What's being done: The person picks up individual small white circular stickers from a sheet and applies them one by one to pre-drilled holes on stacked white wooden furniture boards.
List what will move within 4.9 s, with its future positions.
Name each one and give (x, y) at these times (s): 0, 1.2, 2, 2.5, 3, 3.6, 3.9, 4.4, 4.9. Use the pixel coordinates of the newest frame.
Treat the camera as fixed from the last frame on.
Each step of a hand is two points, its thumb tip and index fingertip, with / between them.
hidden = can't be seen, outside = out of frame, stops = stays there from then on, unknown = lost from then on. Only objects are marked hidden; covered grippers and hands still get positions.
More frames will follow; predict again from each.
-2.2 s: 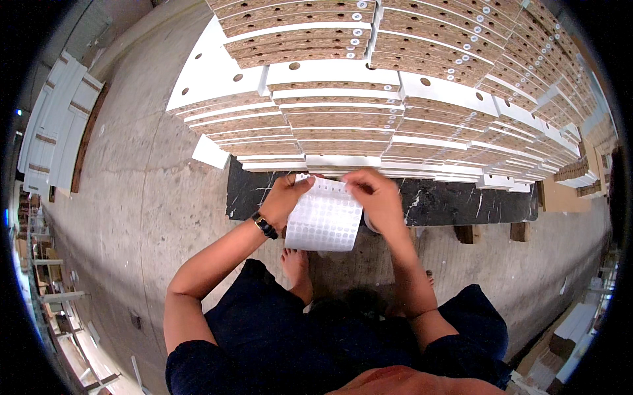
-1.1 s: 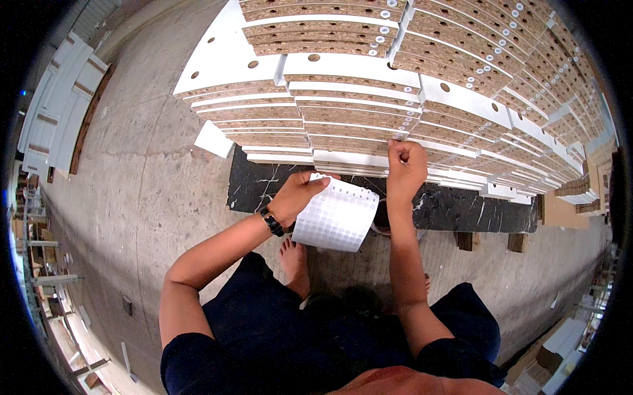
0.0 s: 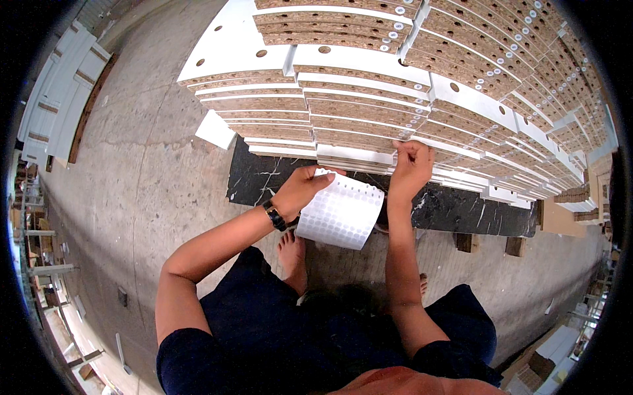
white sticker sheet: (341, 210) (339, 212) (332, 199) (331, 200) (323, 211) (327, 201) stops
left hand: (333, 177)/(341, 176) (331, 178)/(340, 175) (328, 169)/(338, 169) (328, 171)/(335, 171) (321, 172)/(329, 171) (314, 169)/(321, 169) stops
right hand: (396, 144)/(403, 148) (394, 148)/(399, 150) (367, 185)/(368, 177) (364, 186)/(366, 176) (357, 190)/(356, 181) (389, 157)/(392, 155) (390, 150)/(393, 152) (389, 152)/(394, 158) (394, 150)/(399, 160)

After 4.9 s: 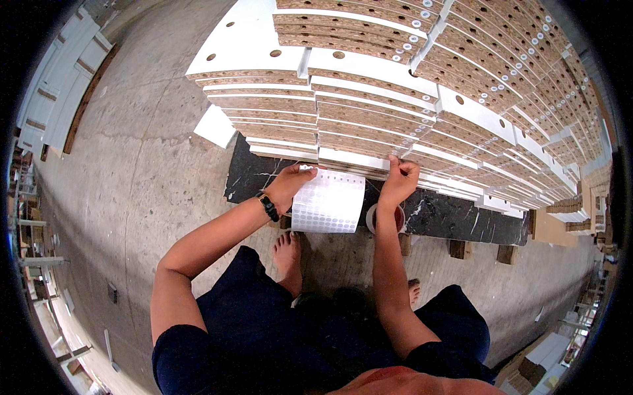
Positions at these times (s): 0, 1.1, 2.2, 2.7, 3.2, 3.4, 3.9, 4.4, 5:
white sticker sheet: (328, 201) (332, 201) (331, 224) (326, 228) (324, 217) stops
left hand: (315, 171)/(321, 170) (318, 176)/(326, 171) (326, 198)/(333, 168) (321, 191)/(327, 168) (318, 190)/(327, 172) (311, 188)/(321, 171) stops
right hand: (395, 157)/(399, 167) (393, 158)/(400, 162) (338, 196)/(340, 186) (341, 195)/(341, 191) (381, 162)/(385, 162) (381, 160)/(386, 165) (375, 171)/(384, 169) (378, 172)/(386, 171) (387, 181)/(396, 179)

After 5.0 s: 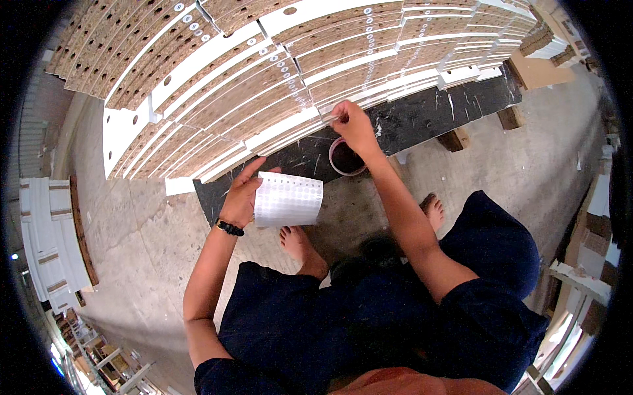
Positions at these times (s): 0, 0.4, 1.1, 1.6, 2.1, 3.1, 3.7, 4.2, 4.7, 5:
white sticker sheet: (288, 200) (289, 192) (289, 200) (273, 202) (281, 208) (289, 223) (291, 226) (300, 222) (300, 215) (300, 214)
tape roll with red core: (347, 156) (339, 189) (417, 206) stops
left hand: (261, 179)/(266, 158) (259, 171)/(264, 148) (262, 179)/(268, 158) (247, 192)/(254, 172) (261, 190)/(264, 189) (265, 196)/(262, 205) (265, 196)/(264, 206) (261, 191)/(269, 197) (273, 206)/(270, 199) (273, 206)/(271, 199)
right hand: (328, 125)/(334, 117) (318, 129)/(325, 124) (317, 121)/(324, 123) (292, 192)/(286, 177) (278, 199)/(274, 182) (278, 193)/(271, 186) (281, 195)/(277, 189) (282, 199)/(277, 193) (307, 147)/(308, 139) (316, 130)/(320, 127)

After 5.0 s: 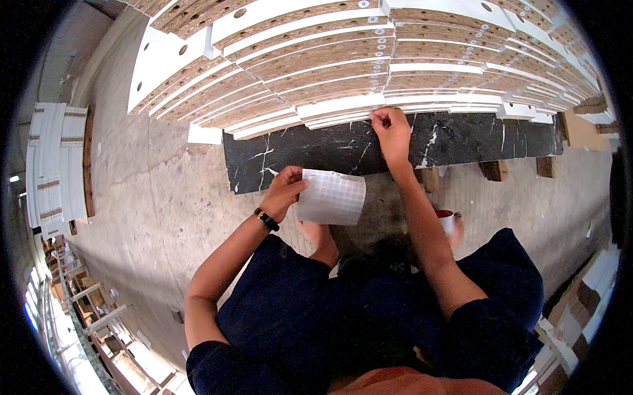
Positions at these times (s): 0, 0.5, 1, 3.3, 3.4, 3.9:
white sticker sheet: (331, 197) (330, 197) (327, 198) (349, 206) (330, 189) (213, 170)
left hand: (306, 182)/(305, 174) (306, 183)/(305, 176) (305, 183)/(304, 177) (327, 191)/(324, 162) (302, 181)/(298, 152) (164, 149)/(173, 154)
right hand: (372, 117)/(377, 115) (377, 117)/(385, 118) (380, 117)/(386, 118) (316, 160)/(318, 154) (295, 146)/(296, 138) (260, 91)/(264, 82)

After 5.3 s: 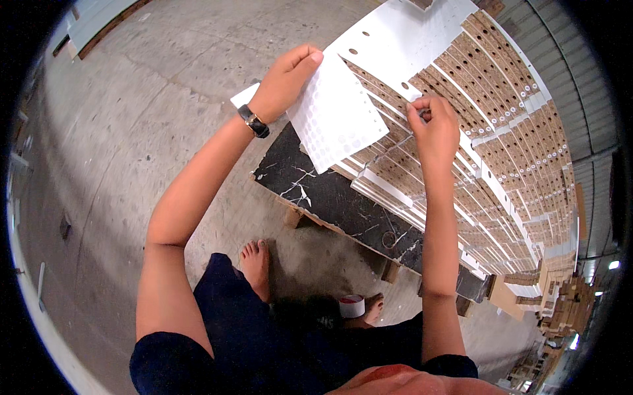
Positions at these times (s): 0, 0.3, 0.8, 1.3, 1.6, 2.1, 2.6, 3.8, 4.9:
white sticker sheet: (334, 114) (339, 141) (357, 156) (350, 189) (345, 197) (336, 219) (338, 222) (335, 224) (342, 215)
left hand: (322, 56)/(330, 66) (335, 84)/(328, 95) (357, 106)/(348, 114) (322, 161)/(322, 162) (327, 197)/(328, 190) (333, 211)/(340, 206) (331, 214)/(338, 208) (322, 203)/(330, 202) (328, 196)/(337, 194)
right hand: (410, 109)/(418, 111) (412, 108)/(419, 106) (420, 125)/(414, 106) (380, 198)/(383, 175) (360, 204)/(362, 192) (350, 212)/(349, 197) (353, 211)/(348, 202) (413, 124)/(416, 122) (415, 137)/(413, 135)

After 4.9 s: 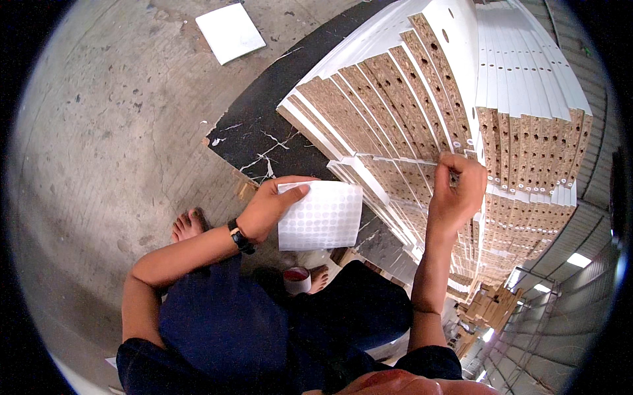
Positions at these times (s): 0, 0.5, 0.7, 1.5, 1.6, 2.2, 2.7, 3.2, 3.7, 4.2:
white sticker sheet: (319, 214) (319, 211) (318, 210) (317, 211) (318, 210) (328, 250) (323, 272) (321, 275) (324, 275) (326, 264)
small round white sticker: hidden hidden hidden hidden hidden hidden hidden (345, 208) (354, 201) (362, 194)
left hand: (308, 187)/(317, 183) (305, 184)/(315, 180) (303, 184)/(313, 180) (304, 183)/(314, 179) (304, 183)/(314, 179) (321, 226)/(339, 193) (320, 247)/(342, 204) (322, 251)/(346, 209) (323, 251)/(349, 206) (325, 243)/(347, 196)
right hand: (442, 160)/(445, 161) (463, 160)/(473, 172) (438, 165)/(445, 166) (431, 161)/(436, 158) (434, 159)/(436, 157) (383, 195)/(383, 190) (337, 217)/(338, 204) (344, 221)/(344, 200) (357, 214)/(358, 195) (362, 206)/(363, 183)

